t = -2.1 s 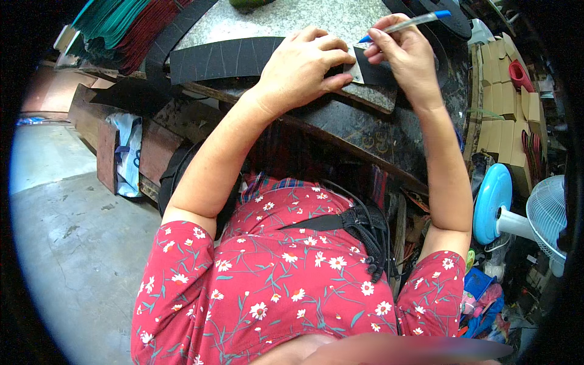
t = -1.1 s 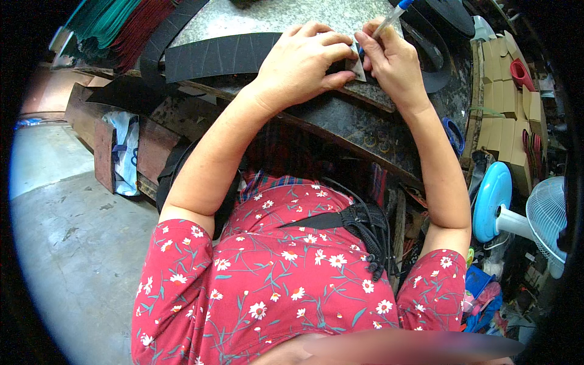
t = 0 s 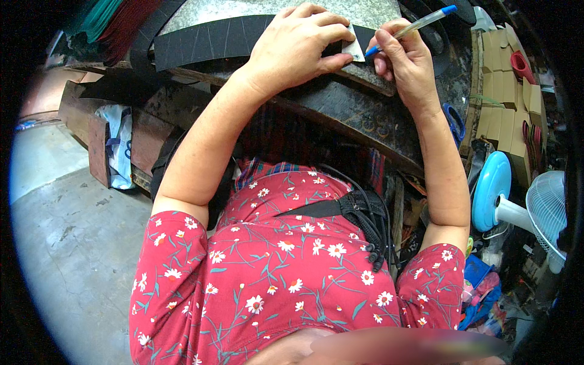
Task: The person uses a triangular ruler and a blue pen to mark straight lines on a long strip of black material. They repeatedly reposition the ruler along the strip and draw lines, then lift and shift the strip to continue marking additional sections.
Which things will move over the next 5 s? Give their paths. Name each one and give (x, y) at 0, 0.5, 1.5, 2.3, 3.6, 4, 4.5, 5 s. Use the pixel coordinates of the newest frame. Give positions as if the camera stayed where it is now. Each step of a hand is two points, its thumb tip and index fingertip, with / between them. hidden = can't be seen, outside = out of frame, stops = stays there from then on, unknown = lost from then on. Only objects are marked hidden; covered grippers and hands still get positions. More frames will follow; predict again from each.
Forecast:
blue and clear ballpoint pen: (410, 28) (405, 29) (402, 17) (381, 18) (410, 29) (355, 26) (367, 60) (373, 48)
long black strip of material: (240, 36) (239, 38) (239, 38) (238, 39) (240, 37) (238, 37) (227, 33) (235, 31)
left hand: (343, 59)/(345, 38) (342, 59)/(345, 38) (345, 57)/(347, 7) (343, 55)/outside (350, 55)/(351, 1) (344, 56)/outside (318, 43)/(340, 10) (324, 52)/(351, 42)
right hand: (378, 37)/(376, 38) (369, 34)/(368, 36) (364, 19)/(361, 21) (345, 22)/(345, 20) (380, 35)/(372, 36) (352, 44)/(363, 28) (379, 61)/(364, 48) (362, 62)/(370, 42)

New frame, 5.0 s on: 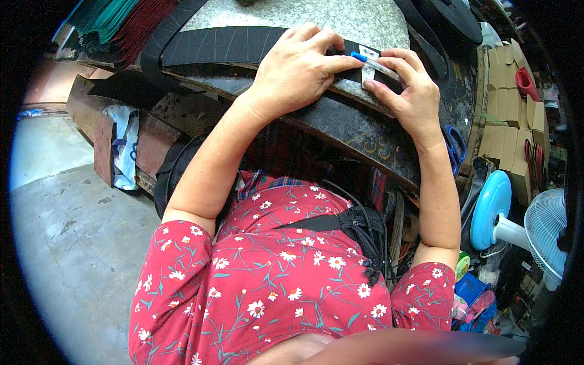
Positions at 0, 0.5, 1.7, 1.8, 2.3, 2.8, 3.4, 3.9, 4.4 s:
blue and clear ballpoint pen: (380, 68) (384, 67) (389, 60) (419, 48) (412, 28) (399, 30) (406, 33) (406, 40) (410, 51)
long black strip of material: (245, 45) (244, 45) (250, 44) (252, 44) (258, 45) stops
left hand: (331, 70)/(358, 61) (332, 66)/(355, 58) (342, 69)/(357, 58) (352, 72)/(356, 57) (365, 81)/(361, 56) (366, 82)/(366, 55) stops
right hand: (367, 82)/(377, 62) (372, 77)/(378, 58) (384, 63)/(386, 54) (410, 49)/(399, 48) (388, 37)/(389, 33) (381, 39)/(384, 36) (379, 45)/(382, 39) (379, 53)/(381, 49) (377, 63)/(380, 57)

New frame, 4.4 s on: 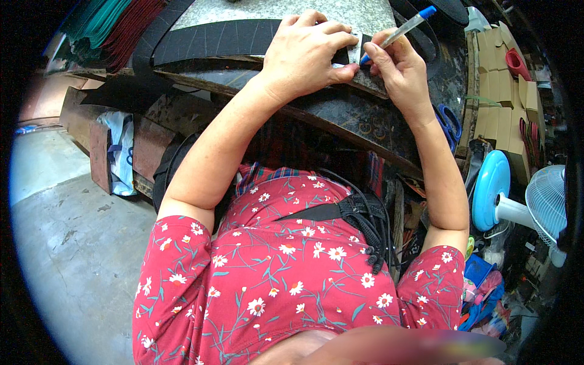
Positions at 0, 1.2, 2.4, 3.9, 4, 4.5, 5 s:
blue and clear ballpoint pen: (397, 34) (394, 27) (399, 20) (391, 21) (398, 20) (397, 22) (407, 18)
left hand: (353, 65)/(354, 40) (352, 66)/(353, 12) (353, 66)/(350, 11) (353, 65)/(347, 8) (352, 65)/(347, 9) (351, 64)/(355, 28) (345, 49)/(352, 34)
right hand: (365, 47)/(367, 41) (359, 39)/(359, 38) (374, 22)/(373, 22) (363, 30)/(364, 32) (364, 30)/(364, 31) (371, 29)/(369, 31) (385, 23)/(374, 15)

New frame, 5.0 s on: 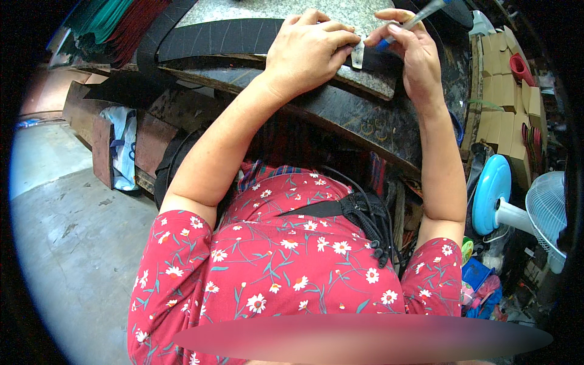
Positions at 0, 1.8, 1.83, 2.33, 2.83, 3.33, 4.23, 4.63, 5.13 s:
blue and clear ballpoint pen: (412, 21) (378, 57) (378, 56) (378, 56) (378, 60) (376, 58) (387, 58) (433, 44) (400, 19)
small white triangular ruler: (358, 53) (360, 60) (360, 60) (363, 59) (365, 62) (363, 59) (365, 61) stops
left hand: (349, 50)/(357, 35) (341, 60)/(359, 44) (342, 60)/(359, 46) (338, 62)/(344, 52) (335, 65)/(354, 55) (340, 61)/(354, 54) (340, 64)/(349, 54) (358, 69)/(356, 51) (361, 70)/(365, 49)
right hand: (390, 25)/(379, 16) (367, 72)/(375, 56) (368, 71)/(376, 55) (369, 71)/(376, 53) (370, 72)/(375, 55) (370, 69)/(372, 51) (380, 61)/(380, 50) (410, 34)/(398, 34) (375, 27)/(376, 25)

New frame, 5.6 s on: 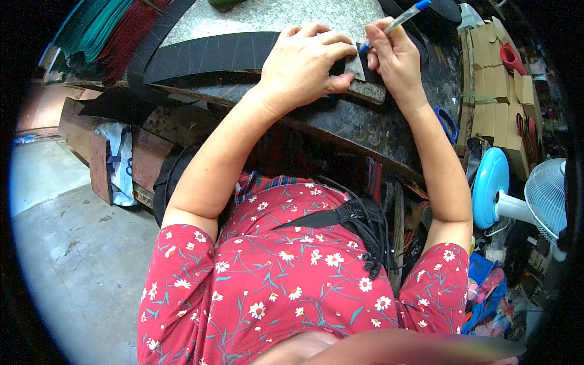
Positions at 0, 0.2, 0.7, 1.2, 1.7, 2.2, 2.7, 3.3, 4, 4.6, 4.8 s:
blue and clear ballpoint pen: (394, 25) (389, 35) (404, 53) (411, 49) (398, 53) (402, 43) (391, 34) (404, 34) (376, 61) (369, 77) (367, 87)
small white triangular ruler: (356, 66) (355, 66) (355, 66) (356, 66) (351, 59) (353, 65) (354, 65) (353, 62) (367, 54) (385, 72) (366, 55)
long black strip of material: (246, 52) (247, 51) (246, 51) (246, 50) (244, 52) (245, 51) (245, 53) (237, 52) (240, 52) (240, 52) (233, 55)
left hand: (349, 75)/(352, 50) (348, 72)/(350, 50) (351, 73)/(352, 50) (347, 75)/(349, 53) (349, 72)/(353, 28) (348, 73)/(353, 21) (347, 75)/(352, 22) (351, 76)/(352, 20) (348, 73)/(348, 18) (336, 64)/(345, 26) (329, 65)/(338, 29)
right hand: (365, 30)/(362, 31) (362, 42)/(360, 40) (372, 57)/(366, 53) (385, 51)/(375, 52) (364, 56)/(358, 51) (375, 44)/(365, 44) (366, 40)/(360, 38) (376, 34)/(366, 31) (382, 67)/(372, 51) (387, 75)/(371, 55) (385, 78)/(366, 62)

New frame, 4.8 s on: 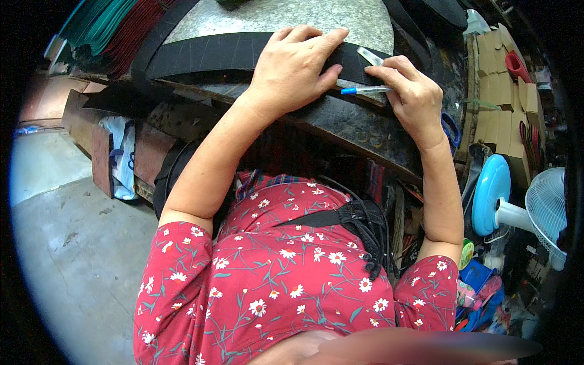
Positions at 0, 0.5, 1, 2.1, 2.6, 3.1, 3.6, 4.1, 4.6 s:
blue and clear ballpoint pen: (372, 89) (451, 131) (440, 74) (373, 88) (365, 81) (376, 74) (377, 80) (376, 80) (390, 66)
long black strip of material: (240, 52) (242, 51) (241, 50) (226, 55) (228, 48) (246, 46) (251, 47) stops
blue-handled scissors: (450, 130) (446, 129) (438, 69) (445, 76) stops
left hand: (335, 66)/(345, 31) (334, 67)/(348, 32) (338, 67)/(350, 29) (320, 74)/(331, 48) (328, 60)/(337, 38) (343, 61)/(363, 39) (344, 71)/(364, 59) (344, 71)/(365, 57) (339, 68)/(363, 55)
right hand: (390, 81)/(372, 65) (437, 130)/(448, 114) (429, 60)/(430, 50) (384, 83)/(375, 71) (373, 81)/(367, 66) (382, 77)/(379, 61) (382, 80)/(378, 63) (383, 79)/(379, 62) (386, 70)/(382, 57)

